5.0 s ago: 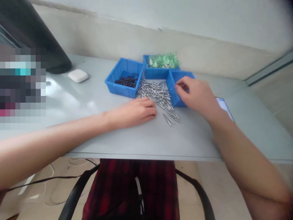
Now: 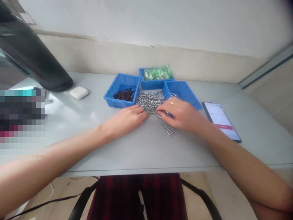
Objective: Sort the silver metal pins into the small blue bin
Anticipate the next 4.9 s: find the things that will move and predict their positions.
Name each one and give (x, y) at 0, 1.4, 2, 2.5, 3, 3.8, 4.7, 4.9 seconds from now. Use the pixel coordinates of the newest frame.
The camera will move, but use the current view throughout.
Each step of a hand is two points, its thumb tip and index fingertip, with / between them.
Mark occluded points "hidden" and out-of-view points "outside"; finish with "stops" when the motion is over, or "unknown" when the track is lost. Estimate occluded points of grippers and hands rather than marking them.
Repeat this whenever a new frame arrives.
silver metal pin: (156, 113) (154, 115) (153, 116) (153, 116) (153, 116) (153, 116) (150, 117) (150, 117)
right hand: (161, 113)/(158, 114) (159, 117)/(156, 117) (160, 117)/(156, 117) (159, 118)/(157, 117) (160, 118)/(157, 118) (161, 116)/(158, 114) (160, 124)/(151, 118) (160, 124)/(151, 118)

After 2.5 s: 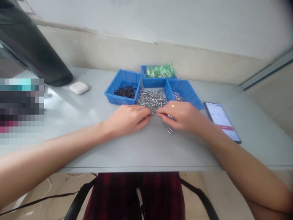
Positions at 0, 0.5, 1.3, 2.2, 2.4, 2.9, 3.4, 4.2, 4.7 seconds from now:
left hand: (148, 117)/(147, 117) (149, 118)/(148, 117) (149, 117)/(149, 116) (147, 117)/(144, 117) (147, 117)/(145, 118) (149, 118)/(147, 119) (154, 117)/(152, 119) (154, 117)/(150, 123) (154, 118)/(149, 123)
right hand: (160, 115)/(157, 115) (161, 116)/(158, 115) (162, 114)/(159, 111) (161, 122)/(152, 115) (161, 122)/(152, 115) (160, 122)/(153, 118) (160, 119)/(154, 115) (162, 117)/(155, 115) (162, 117)/(157, 115)

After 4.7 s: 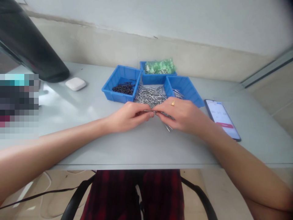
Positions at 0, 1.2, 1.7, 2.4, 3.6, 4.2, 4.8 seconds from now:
silver metal pin: (153, 111) (150, 115) (153, 117) (152, 116) (154, 114) (154, 111) (155, 110)
left hand: (153, 116)/(147, 121) (153, 120)/(145, 125) (152, 122)/(148, 126) (149, 118)/(147, 118) (151, 115)/(149, 114) (151, 112)/(152, 110) (152, 114)/(154, 103)
right hand: (161, 115)/(156, 113) (161, 116)/(156, 115) (160, 117)/(156, 117) (157, 118)/(155, 117) (158, 117)/(158, 119) (157, 116)/(154, 113) (161, 110)/(157, 111)

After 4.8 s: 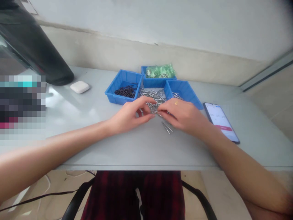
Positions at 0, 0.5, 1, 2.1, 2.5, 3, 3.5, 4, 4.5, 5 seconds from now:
silver metal pin: (156, 112) (156, 111) (172, 91) hidden hidden hidden hidden hidden hidden hidden
silver metal pin: hidden hidden hidden hidden hidden (155, 108) (153, 110) (156, 114) (154, 114) (155, 112)
left hand: (153, 116)/(155, 105) (152, 110)/(155, 111) (149, 119)/(150, 115) (145, 115)/(146, 114) (146, 113)/(150, 112) (151, 115)/(151, 108) (148, 112)/(150, 110) (152, 118)/(157, 116) (151, 117)/(157, 105) (153, 115)/(154, 112)
right hand: (161, 113)/(158, 113) (162, 117)/(159, 118) (175, 95)/(172, 98) (165, 106)/(162, 104) (161, 114)/(156, 112) (162, 110)/(158, 109) (160, 113)/(157, 113) (160, 117)/(159, 118) (161, 117)/(154, 114) (162, 113)/(157, 113)

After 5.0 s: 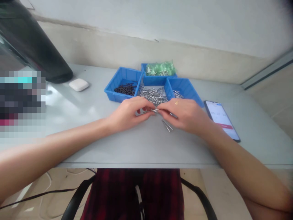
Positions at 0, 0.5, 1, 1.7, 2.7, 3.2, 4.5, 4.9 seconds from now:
left hand: (153, 114)/(154, 111) (151, 114)/(153, 112) (152, 119)/(153, 118) (152, 120)/(148, 121) (151, 118)/(151, 119) (152, 117)/(153, 117) (152, 119)/(153, 119) (152, 119)/(153, 119)
right hand: (162, 112)/(158, 111) (161, 115)/(158, 115) (164, 116)/(150, 109) (162, 118)/(152, 114) (161, 116)/(161, 117) (160, 117)/(159, 117) (161, 118)/(158, 118) (161, 117)/(154, 112)

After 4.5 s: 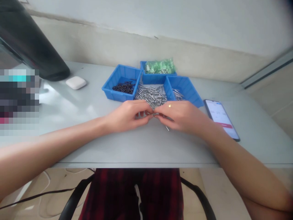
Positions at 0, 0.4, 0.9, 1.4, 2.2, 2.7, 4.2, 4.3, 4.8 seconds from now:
silver metal pin: (153, 114) (154, 114) (154, 114) (153, 117) (152, 118) (152, 118) (148, 119) (149, 118) (153, 114)
left hand: (150, 117)/(152, 118) (151, 118)/(152, 118) (151, 119)/(150, 120) (150, 121)/(150, 122) (148, 122)/(149, 122) (148, 122)/(149, 122) (147, 119)/(144, 122) (148, 119)/(144, 122) (149, 117)/(149, 118)
right hand: (160, 116)/(156, 116) (160, 115)/(153, 111) (160, 116)/(154, 114) (159, 117)/(155, 116) (159, 119)/(154, 115) (159, 119)/(154, 115) (157, 122)/(149, 119) (158, 122)/(150, 118) (159, 117)/(157, 118)

